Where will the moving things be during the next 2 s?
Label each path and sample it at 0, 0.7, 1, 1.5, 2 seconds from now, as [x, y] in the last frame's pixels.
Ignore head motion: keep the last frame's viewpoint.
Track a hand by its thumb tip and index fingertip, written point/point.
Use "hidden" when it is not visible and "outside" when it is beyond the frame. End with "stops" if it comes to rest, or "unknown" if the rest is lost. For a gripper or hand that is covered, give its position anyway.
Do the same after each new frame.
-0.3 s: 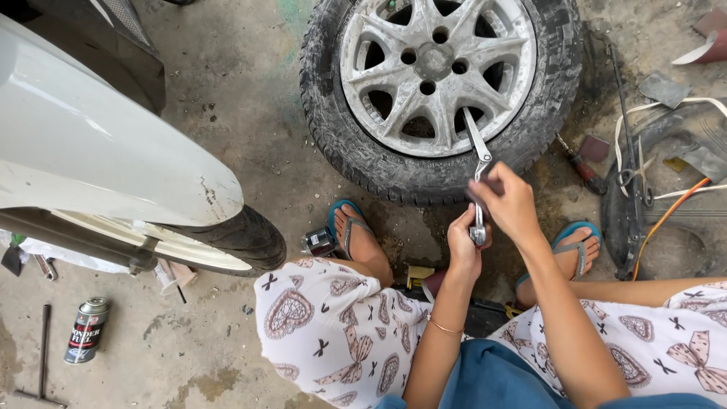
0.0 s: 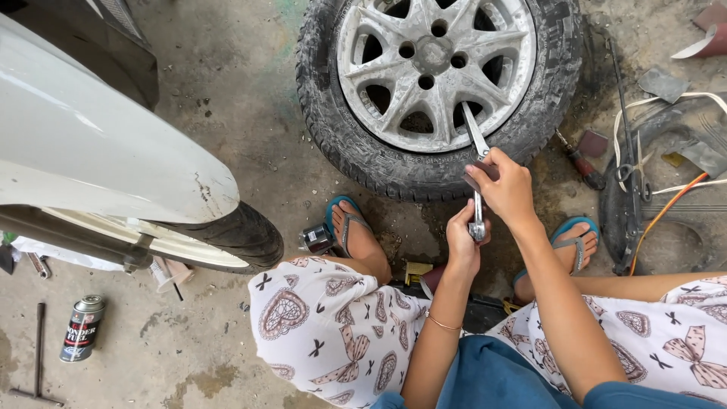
small maroon sandpaper piece: [482, 173] [541, 208] [558, 205] [547, 202] [495, 204]
left hand: [472, 200]/[484, 210] [442, 198]/[463, 180] [446, 205]/[491, 215] [423, 203]/[483, 226] [467, 200]/[481, 214]
right hand: [468, 171]/[483, 174] [542, 188]/[549, 207] [563, 186]/[566, 213] [557, 189]/[553, 204] [470, 207]/[486, 209]

